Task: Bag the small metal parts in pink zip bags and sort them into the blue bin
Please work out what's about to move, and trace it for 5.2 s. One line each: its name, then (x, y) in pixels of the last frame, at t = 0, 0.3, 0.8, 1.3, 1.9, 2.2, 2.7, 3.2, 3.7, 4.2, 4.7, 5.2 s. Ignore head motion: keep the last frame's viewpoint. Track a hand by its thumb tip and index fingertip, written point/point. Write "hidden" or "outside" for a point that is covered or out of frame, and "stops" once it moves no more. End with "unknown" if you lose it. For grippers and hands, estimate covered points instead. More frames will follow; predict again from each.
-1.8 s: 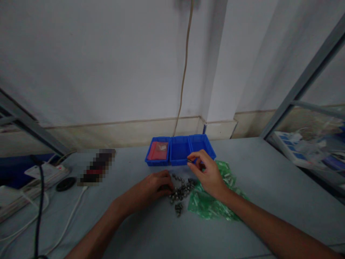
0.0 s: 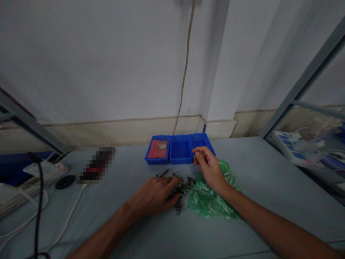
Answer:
small metal part: (194, 154) (194, 152) (193, 153) (193, 153) (193, 153) (193, 155) (190, 158) (188, 161) (195, 155) (188, 164) (191, 157) (190, 156)
left hand: (178, 195)/(180, 185) (176, 189)/(178, 186) (172, 183)/(178, 179) (172, 180)/(173, 179) (172, 179)/(174, 175) (173, 180)/(175, 176) (170, 175)/(173, 170) (171, 176)/(176, 169) (171, 176)/(175, 170) (172, 176)/(176, 171) (172, 176)/(176, 171) (176, 182)/(176, 180)
right hand: (196, 152)/(193, 152) (196, 153)/(193, 150) (195, 154)/(193, 152) (195, 154)/(193, 152) (195, 154)/(193, 153) (194, 154)/(191, 154) (190, 160)/(189, 155) (187, 162)/(189, 158) (195, 153)/(192, 152) (184, 167)/(187, 163) (190, 158)/(189, 156) (191, 159)/(188, 151)

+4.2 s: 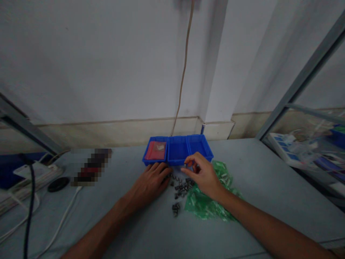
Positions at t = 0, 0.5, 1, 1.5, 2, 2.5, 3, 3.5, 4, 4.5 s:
small metal part: (185, 165) (189, 159) (188, 158) hidden hidden hidden hidden hidden hidden hidden
small metal part: hidden hidden hidden hidden (182, 173) (189, 159) (189, 157) (188, 161) (192, 161) (192, 160)
left hand: (170, 178)/(174, 172) (169, 178)/(174, 173) (174, 184)/(173, 182) (175, 185)/(177, 182) (173, 186)/(175, 183) (173, 184)/(173, 184) (177, 189)/(179, 187) (177, 191)/(177, 190) (178, 191)/(176, 189) (173, 183)/(172, 183)
right hand: (181, 169)/(185, 164) (188, 160)/(187, 158) (189, 160)/(186, 153) (185, 181)/(187, 179) (184, 175)/(183, 175) (188, 159)/(189, 164) (190, 156)/(188, 158) (189, 161)/(188, 162) (193, 162)/(193, 161) (194, 161)/(193, 160)

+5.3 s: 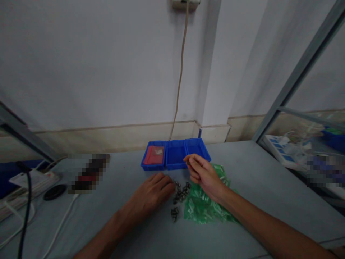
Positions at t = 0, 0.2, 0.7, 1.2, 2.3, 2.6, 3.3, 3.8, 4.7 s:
left hand: (174, 192)/(174, 192) (177, 201)/(176, 200) (176, 202)/(171, 204) (176, 198)/(170, 200) (175, 198)/(170, 200) (173, 196)/(170, 198) (177, 199)/(176, 197) (178, 197)/(178, 195) (178, 198)/(178, 193)

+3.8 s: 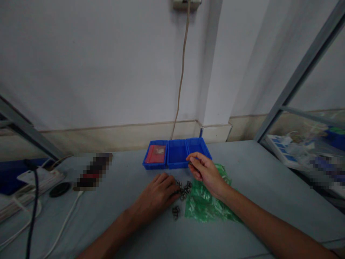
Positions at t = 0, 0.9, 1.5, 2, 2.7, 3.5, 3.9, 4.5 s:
right hand: (189, 157)/(187, 161) (189, 158)/(187, 161) (188, 158)/(186, 161) (184, 168)/(186, 164) (188, 160)/(185, 163) stops

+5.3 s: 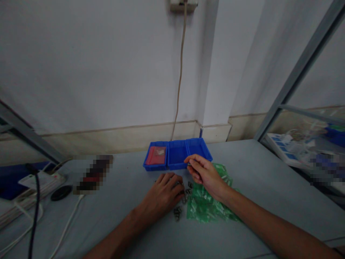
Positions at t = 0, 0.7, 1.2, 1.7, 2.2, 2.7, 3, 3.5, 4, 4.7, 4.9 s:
bunch of small metal parts: (182, 192) (177, 189) (177, 187) (177, 187) (176, 188) (172, 187) (172, 187) (176, 187) (179, 189) (176, 185) (175, 185)
left hand: (184, 194)/(183, 191) (174, 186)/(174, 184) (171, 192)/(169, 190) (170, 195)/(171, 190) (173, 192)/(173, 192) (169, 190)/(167, 170) (175, 197)/(175, 175) (192, 197)/(190, 177) (186, 189)/(187, 176) (181, 185)/(183, 182) (181, 185)/(184, 181)

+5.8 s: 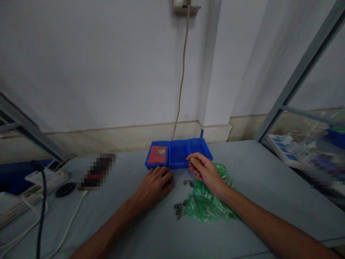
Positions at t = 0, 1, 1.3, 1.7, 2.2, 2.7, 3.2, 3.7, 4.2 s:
left hand: (173, 183)/(173, 180) (168, 184)/(167, 173) (159, 170)/(160, 170) (160, 171)/(160, 170) (163, 173)/(163, 174) stops
right hand: (190, 158)/(187, 160) (189, 160)/(186, 162) (189, 159)/(187, 162) (189, 163)/(188, 160) (189, 159)/(186, 161) (188, 163)/(186, 160) (185, 166)/(184, 164) (190, 159)/(187, 162) (189, 160)/(187, 159)

